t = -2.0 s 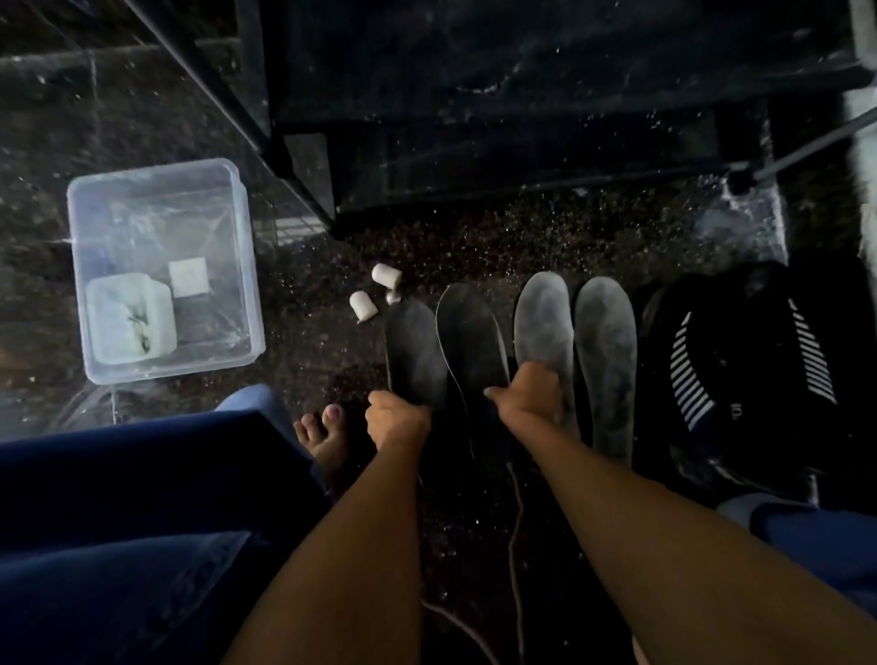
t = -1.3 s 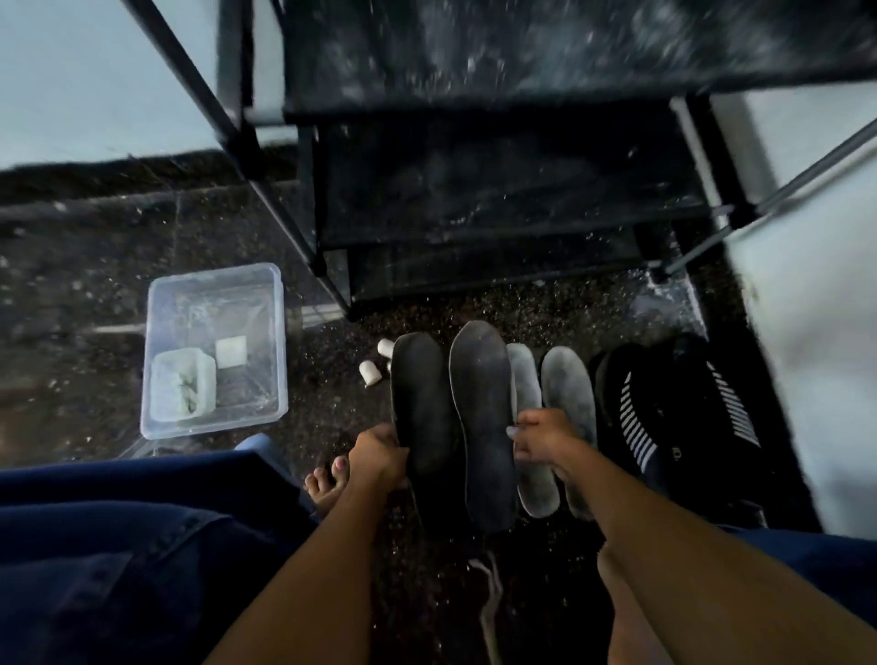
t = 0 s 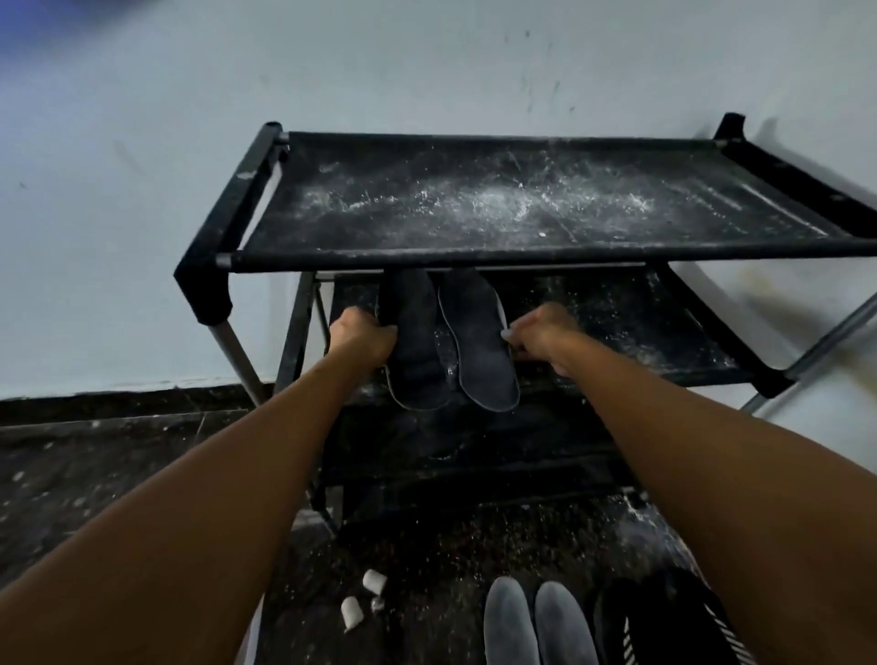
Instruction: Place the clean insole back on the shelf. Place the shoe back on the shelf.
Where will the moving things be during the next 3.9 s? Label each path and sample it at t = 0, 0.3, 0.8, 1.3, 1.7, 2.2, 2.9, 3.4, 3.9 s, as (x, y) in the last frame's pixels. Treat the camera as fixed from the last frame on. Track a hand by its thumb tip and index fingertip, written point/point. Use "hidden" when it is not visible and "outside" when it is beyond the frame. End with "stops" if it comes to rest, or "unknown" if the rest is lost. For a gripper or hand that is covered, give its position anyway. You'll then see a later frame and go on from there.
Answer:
gray insole: (511, 638) (511, 638) (511, 638) outside outside (537, 611) (585, 336) (561, 324) (573, 325)
gray insole: (566, 640) (566, 640) (566, 640) outside outside (599, 631) (656, 347) (628, 328) (648, 329)
left hand: (391, 329)/(380, 342) (404, 383)/(398, 365) outside outside outside (518, 632)/(514, 617) (576, 341)/(546, 311) (539, 323)/(524, 320) (700, 397)/(658, 351)
right hand: (499, 336)/(508, 337) (596, 332)/(598, 361) outside outside outside (621, 658)/(607, 640) (674, 342)/(672, 335) (639, 321)/(649, 322) (803, 400)/(800, 402)

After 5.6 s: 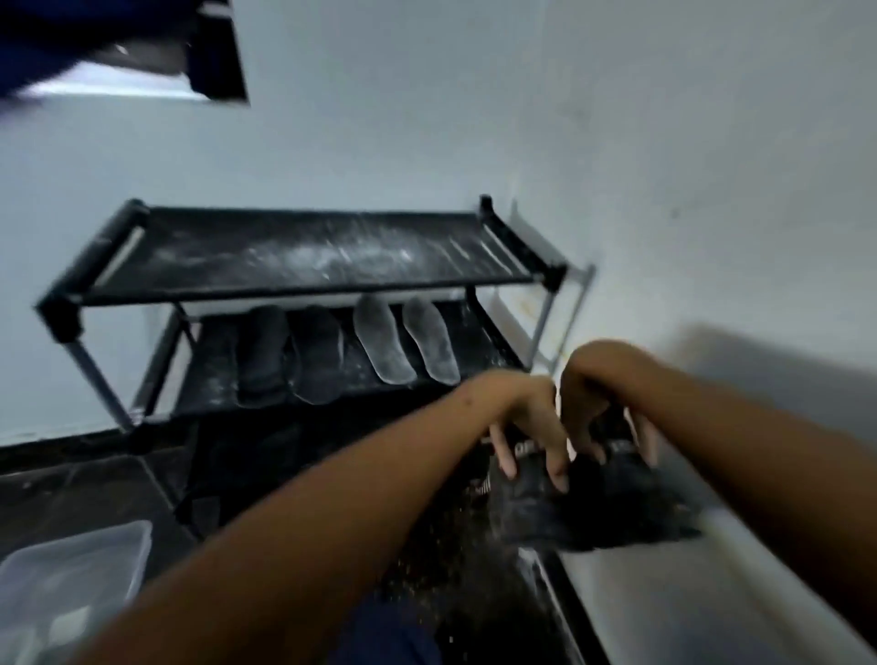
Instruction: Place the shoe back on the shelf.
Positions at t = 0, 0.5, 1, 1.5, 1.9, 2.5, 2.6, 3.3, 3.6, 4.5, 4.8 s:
black sneaker with white stripes: (534, 496) (430, 213) (354, 111) (308, 231) (317, 245) (305, 231) (305, 231) hidden hidden hidden hidden
black sneaker with white stripes: hidden hidden (437, 74) (366, 216) (359, 241) (347, 246) hidden hidden hidden hidden hidden
small white cylinder: (221, 624) (221, 624) (221, 624) (221, 624) (221, 624) (221, 624) (221, 624) (157, 631) (126, 635) outside outside
small white cylinder: (246, 592) (246, 592) (246, 592) (246, 592) (246, 592) (246, 592) (246, 592) (240, 592) (152, 595) (99, 619) (69, 642)
left hand: (562, 487)/(576, 470) (403, 132)/(414, 107) (349, 70)/(343, 21) (279, 163)/(298, 145) (256, 186)/(271, 159) (75, 510)/(95, 511) (109, 552)/(122, 556) (218, 609)/(215, 611) (126, 623)/(124, 626) (52, 660)/(53, 640) (195, 628)/(207, 612)

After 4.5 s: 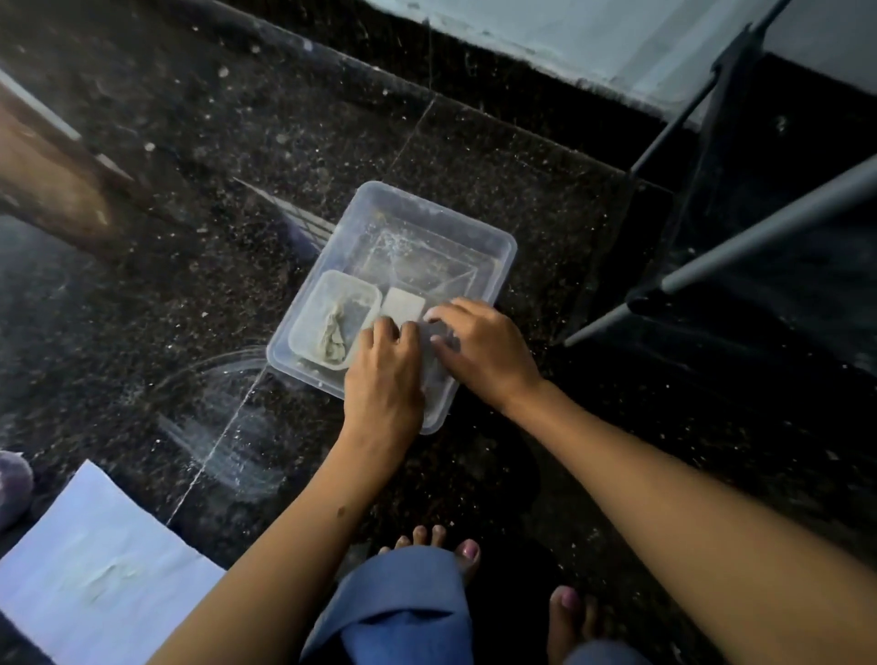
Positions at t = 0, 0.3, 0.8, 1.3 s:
small white cylinder: (410, 380) (390, 374) stops
small white cylinder: (441, 336) (408, 337) stops
tiny whitish piece: (589, 451) (589, 451) (589, 453) (474, 377)
left hand: (402, 363)/(406, 338) (549, 443)/(560, 428) (584, 469)/(590, 455) (460, 401)/(486, 372)
right hand: (432, 332)/(431, 314) (601, 412)/(596, 399) (584, 460)/(584, 439) (468, 387)/(467, 370)

